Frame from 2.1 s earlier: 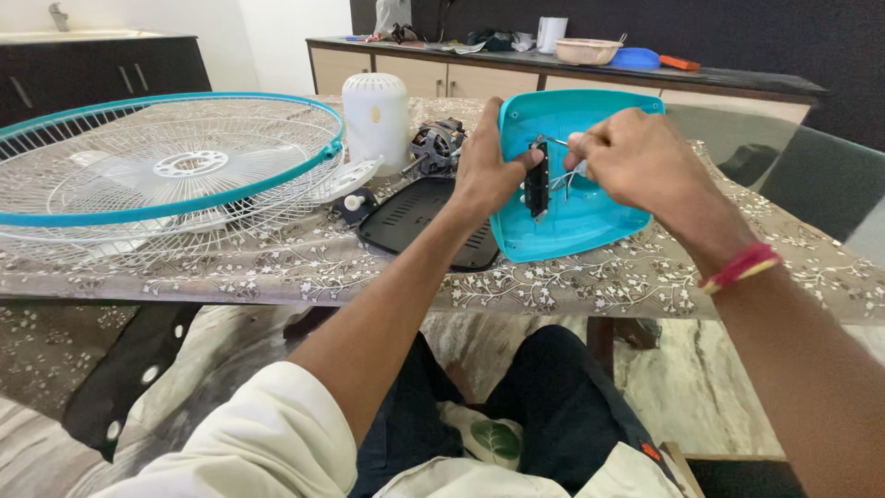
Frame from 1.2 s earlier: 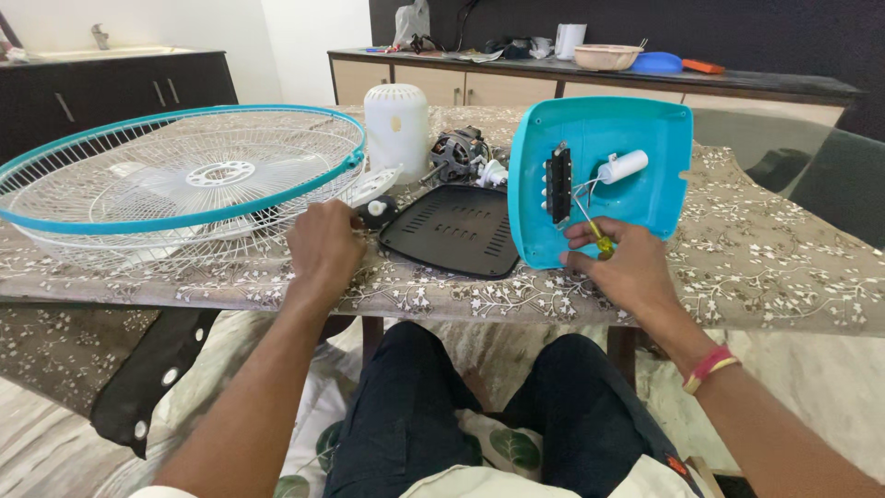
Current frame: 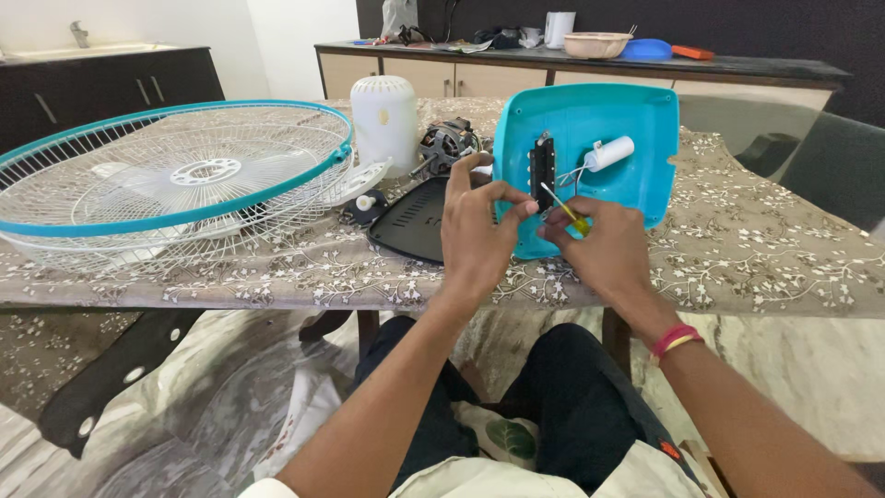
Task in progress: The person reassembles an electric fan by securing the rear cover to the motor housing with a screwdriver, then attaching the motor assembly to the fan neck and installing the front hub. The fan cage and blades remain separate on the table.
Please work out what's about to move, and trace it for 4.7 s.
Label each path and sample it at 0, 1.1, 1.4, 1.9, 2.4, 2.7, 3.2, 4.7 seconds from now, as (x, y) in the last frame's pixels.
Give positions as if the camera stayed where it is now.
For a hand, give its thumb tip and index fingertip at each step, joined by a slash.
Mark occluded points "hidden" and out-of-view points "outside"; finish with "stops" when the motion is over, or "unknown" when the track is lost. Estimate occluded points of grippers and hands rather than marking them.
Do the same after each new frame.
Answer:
yellow-handled screwdriver: (571, 214) (593, 211) (580, 212) (560, 212) (551, 217) (550, 216) (543, 214) (591, 233)
left hand: (532, 207)/(525, 200) (537, 196)/(486, 164) (536, 208)/(497, 174) (539, 204)/(501, 178) (538, 203)/(497, 178) (536, 203)/(499, 178) (537, 203)/(499, 176) (537, 203)/(508, 186)
right hand: (537, 228)/(552, 219) (555, 214)/(561, 211) (547, 216)/(558, 214) (545, 213)/(559, 210) (545, 222)/(554, 214) (543, 219)/(551, 214) (544, 218)/(553, 219) (583, 244)/(611, 214)

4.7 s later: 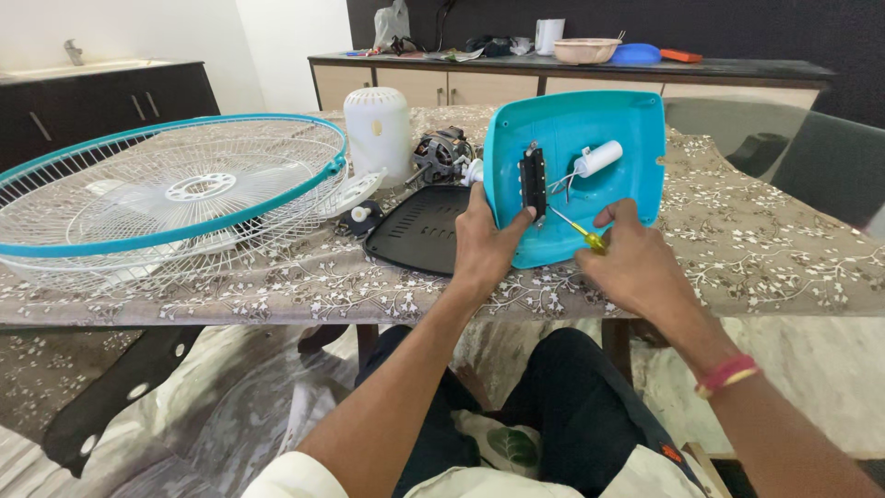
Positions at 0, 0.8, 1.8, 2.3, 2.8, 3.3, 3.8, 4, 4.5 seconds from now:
yellow-handled screwdriver: (588, 238) (573, 249) (574, 245) (576, 242) (590, 248) (583, 241) (582, 237) (579, 238) (563, 235)
right hand: (580, 249)/(607, 219) (589, 250)/(587, 255) (581, 238)/(600, 255) (576, 236)/(599, 260) (560, 241)/(581, 251) (560, 250)/(588, 223) (566, 232)/(583, 241) (567, 242)/(582, 236) (565, 232)/(570, 253)

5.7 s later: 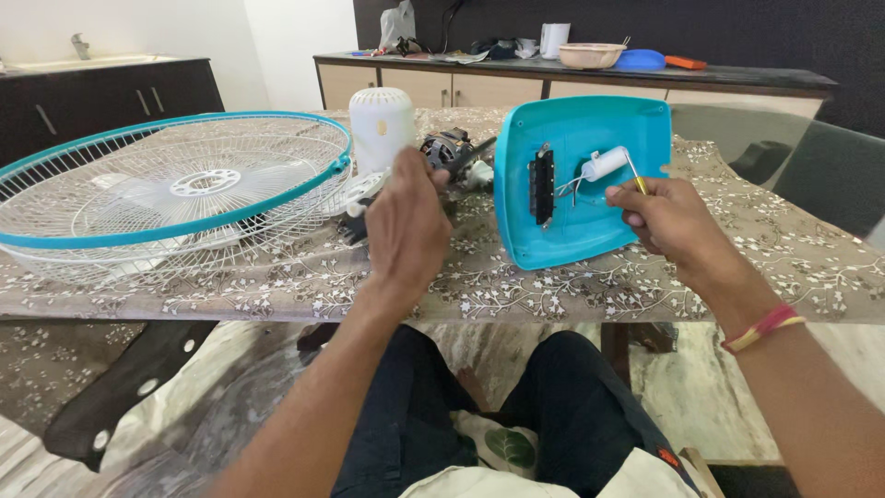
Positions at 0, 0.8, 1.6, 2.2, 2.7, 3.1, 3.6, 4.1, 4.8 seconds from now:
teal plastic fan base: (584, 180) (584, 180) (584, 180) (518, 118) (497, 160) hidden hidden hidden hidden
black vented cover plate: (454, 169) (421, 99) (625, 160) (597, 176) (590, 178) (571, 181) (561, 178) (556, 183) (563, 186)
yellow-handled screwdriver: (639, 180) (644, 139) (708, 188) (679, 198) (679, 196) (682, 192) (684, 178) (680, 163) (687, 137)
left hand: (439, 169)/(424, 177) (271, 125)/(305, 128) (536, 185)/(531, 111) (514, 193)/(504, 120) (506, 189)/(485, 182) (478, 199)/(469, 186) (459, 186)/(453, 164) (458, 142)/(454, 151) (479, 126)/(462, 134)
right hand: (612, 193)/(616, 207) (611, 135)/(602, 143) (689, 178)/(680, 200) (656, 198)/(669, 218) (633, 201)/(654, 194) (619, 207)/(638, 198) (648, 158)/(647, 184) (637, 157)/(638, 167) (643, 128)/(635, 141)

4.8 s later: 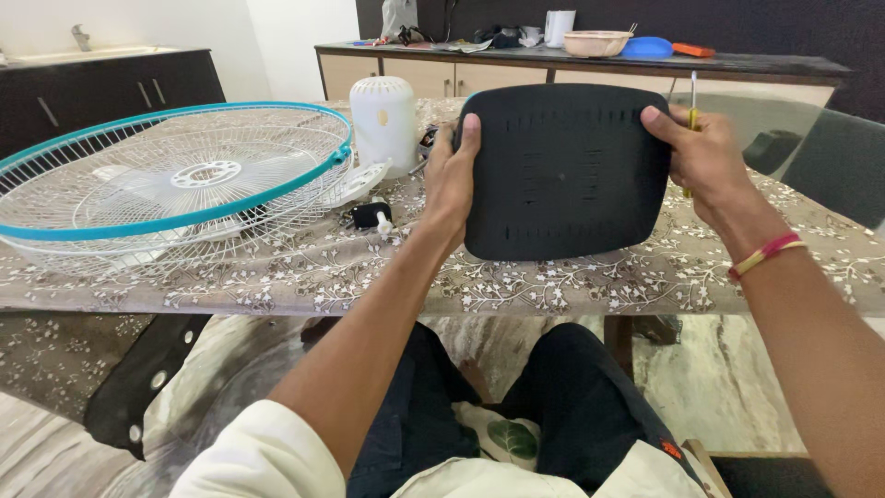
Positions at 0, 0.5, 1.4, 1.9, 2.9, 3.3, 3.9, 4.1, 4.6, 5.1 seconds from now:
black vented cover plate: (563, 173) (553, 148) (573, 167) stops
yellow-handled screwdriver: (691, 122) (665, 158) (674, 197) (741, 137) (575, 123) (547, 117) (520, 106) (516, 100) (557, 87) (562, 108)
small silver screw: hidden hidden hidden hidden (487, 139) (493, 129) (495, 119) (496, 115) (498, 107) (498, 107)
left hand: (477, 112)/(460, 120) (497, 197)/(470, 180) (440, 174)/(438, 167) (418, 213)/(412, 206) (473, 137)/(471, 137) (484, 125)/(476, 121) (477, 124)/(473, 109) (480, 124)/(475, 109) (490, 122)/(477, 114) (492, 115)/(481, 113)
right hand: (646, 113)/(638, 126) (624, 199)/(643, 178) (634, 240)/(660, 225) (686, 140)/(689, 132) (514, 137)/(515, 120) (501, 134)/(504, 129) (494, 109)/(505, 108) (493, 104)/(506, 97) (510, 98)/(545, 94) (559, 125)/(558, 92)

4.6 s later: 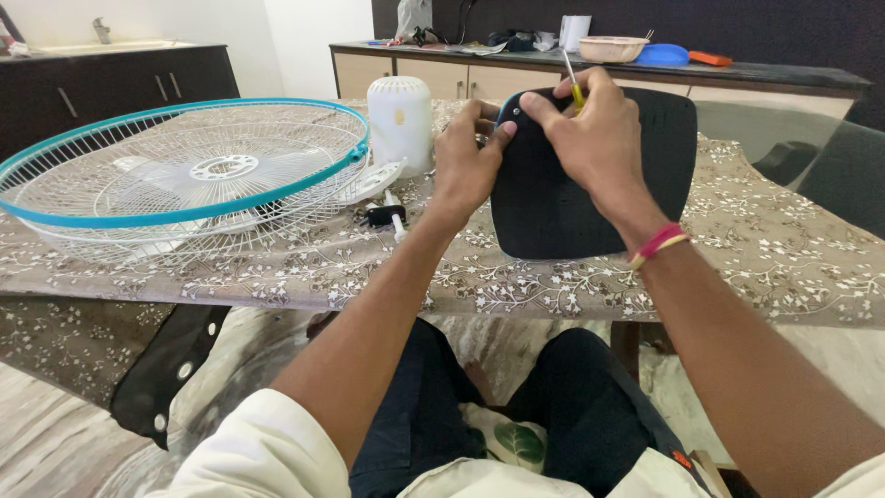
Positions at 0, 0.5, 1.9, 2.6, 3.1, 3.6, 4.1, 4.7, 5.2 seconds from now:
teal plastic fan base: hidden hidden (493, 160) (500, 132) (498, 125) (497, 118) (495, 111) (505, 201) (514, 206)
yellow-handled screwdriver: (577, 91) (582, 112) (562, 123) (567, 129) (553, 125) (557, 121) (569, 129) (578, 105) (585, 125)
small silver screw: (516, 112) (516, 112) (516, 112) (516, 112) (519, 108) (513, 111) (507, 114) (529, 110) (539, 113)
left hand: (508, 125)/(495, 116) (511, 118)/(499, 115) (467, 147)/(463, 140) (530, 121)/(515, 87) (539, 132)/(526, 94) (509, 118)/(519, 104) (506, 120)/(497, 97) (525, 118)/(514, 101) (537, 128)/(523, 114)
right hand: (529, 101)/(564, 98) (578, 129)/(579, 96) (566, 138)/(567, 123) (569, 120)/(566, 117) (559, 117)/(563, 121) (537, 126)/(557, 107) (522, 117)/(573, 124) (566, 101)/(576, 86) (575, 125)/(601, 111)

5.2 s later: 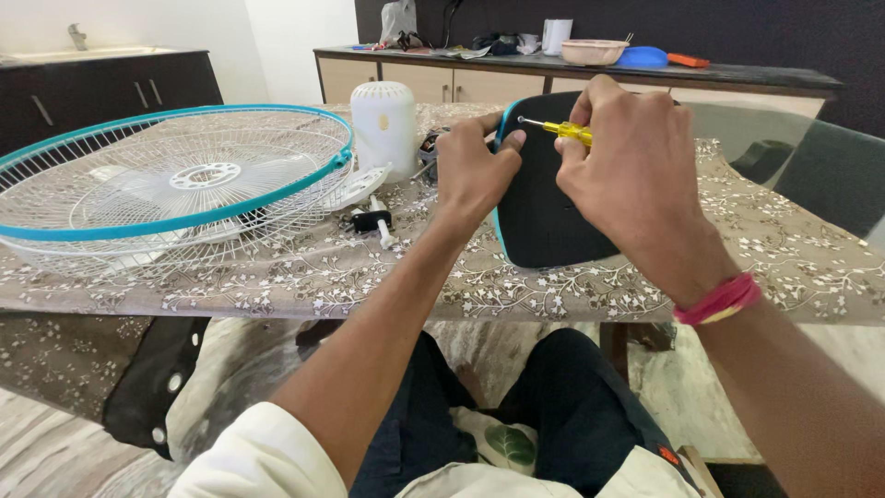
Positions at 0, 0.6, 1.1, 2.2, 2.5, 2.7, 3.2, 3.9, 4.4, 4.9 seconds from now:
teal plastic fan base: (498, 210) (499, 221) (500, 220) (505, 218) (496, 220) (499, 214) (494, 178) stops
yellow-handled screwdriver: (564, 130) (554, 132) (556, 142) (544, 119) (540, 130) (544, 127) (555, 163) (574, 196) (577, 212) (575, 204)
left hand: (518, 133)/(504, 119) (520, 141)/(508, 121) (520, 143)/(505, 119) (531, 153)/(523, 107) (519, 154)/(511, 112) (522, 153)/(511, 108) (441, 142)/(446, 137) (378, 222)/(373, 215) (371, 216)/(377, 215) (461, 210)/(461, 201)
right hand: (554, 131)/(579, 117) (545, 141)/(568, 137) (539, 152)/(568, 132) (543, 126)/(580, 134) (545, 121)/(536, 155) (553, 129)/(538, 157) (535, 180)/(535, 190) (553, 213)/(550, 215) (555, 228)/(552, 229) (537, 222)/(535, 208)

